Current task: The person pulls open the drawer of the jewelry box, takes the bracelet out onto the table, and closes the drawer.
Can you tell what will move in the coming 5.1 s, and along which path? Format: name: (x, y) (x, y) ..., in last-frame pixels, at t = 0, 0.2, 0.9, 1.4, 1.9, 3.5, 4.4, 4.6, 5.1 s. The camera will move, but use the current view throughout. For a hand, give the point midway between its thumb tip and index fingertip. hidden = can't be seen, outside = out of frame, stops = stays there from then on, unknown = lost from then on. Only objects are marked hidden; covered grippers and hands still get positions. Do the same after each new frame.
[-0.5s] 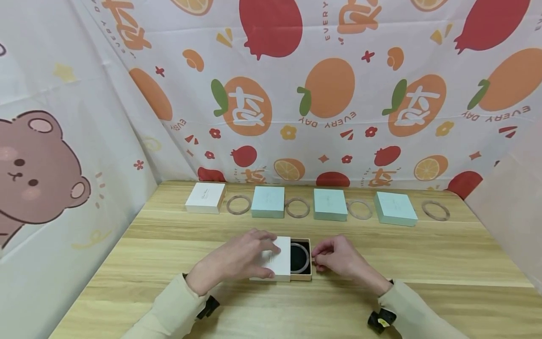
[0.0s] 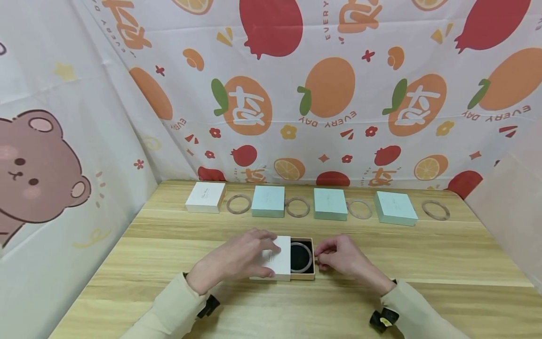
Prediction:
grayish bangle bracelet: (299, 257) (299, 257) (299, 257) (299, 257) (302, 257) (362, 244) (369, 244) stops
right hand: (303, 260) (305, 260) (307, 253) (295, 250) (296, 252) (359, 241) (364, 241) (346, 244) (306, 255)

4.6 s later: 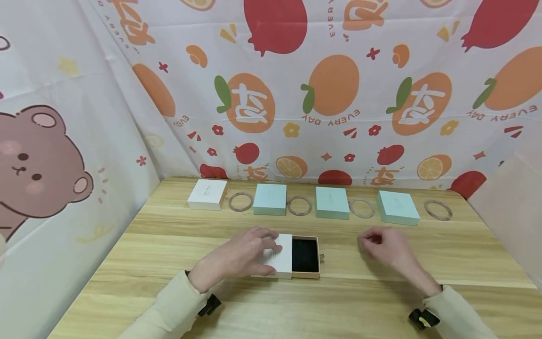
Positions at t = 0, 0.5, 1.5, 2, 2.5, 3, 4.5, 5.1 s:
left hand: (262, 264) (262, 264) (263, 264) (263, 264) (263, 264) (263, 264) (263, 264) (284, 258)
right hand: (347, 243) (308, 253) (306, 254) (301, 254) (294, 253) (287, 254) (284, 255) (338, 248)

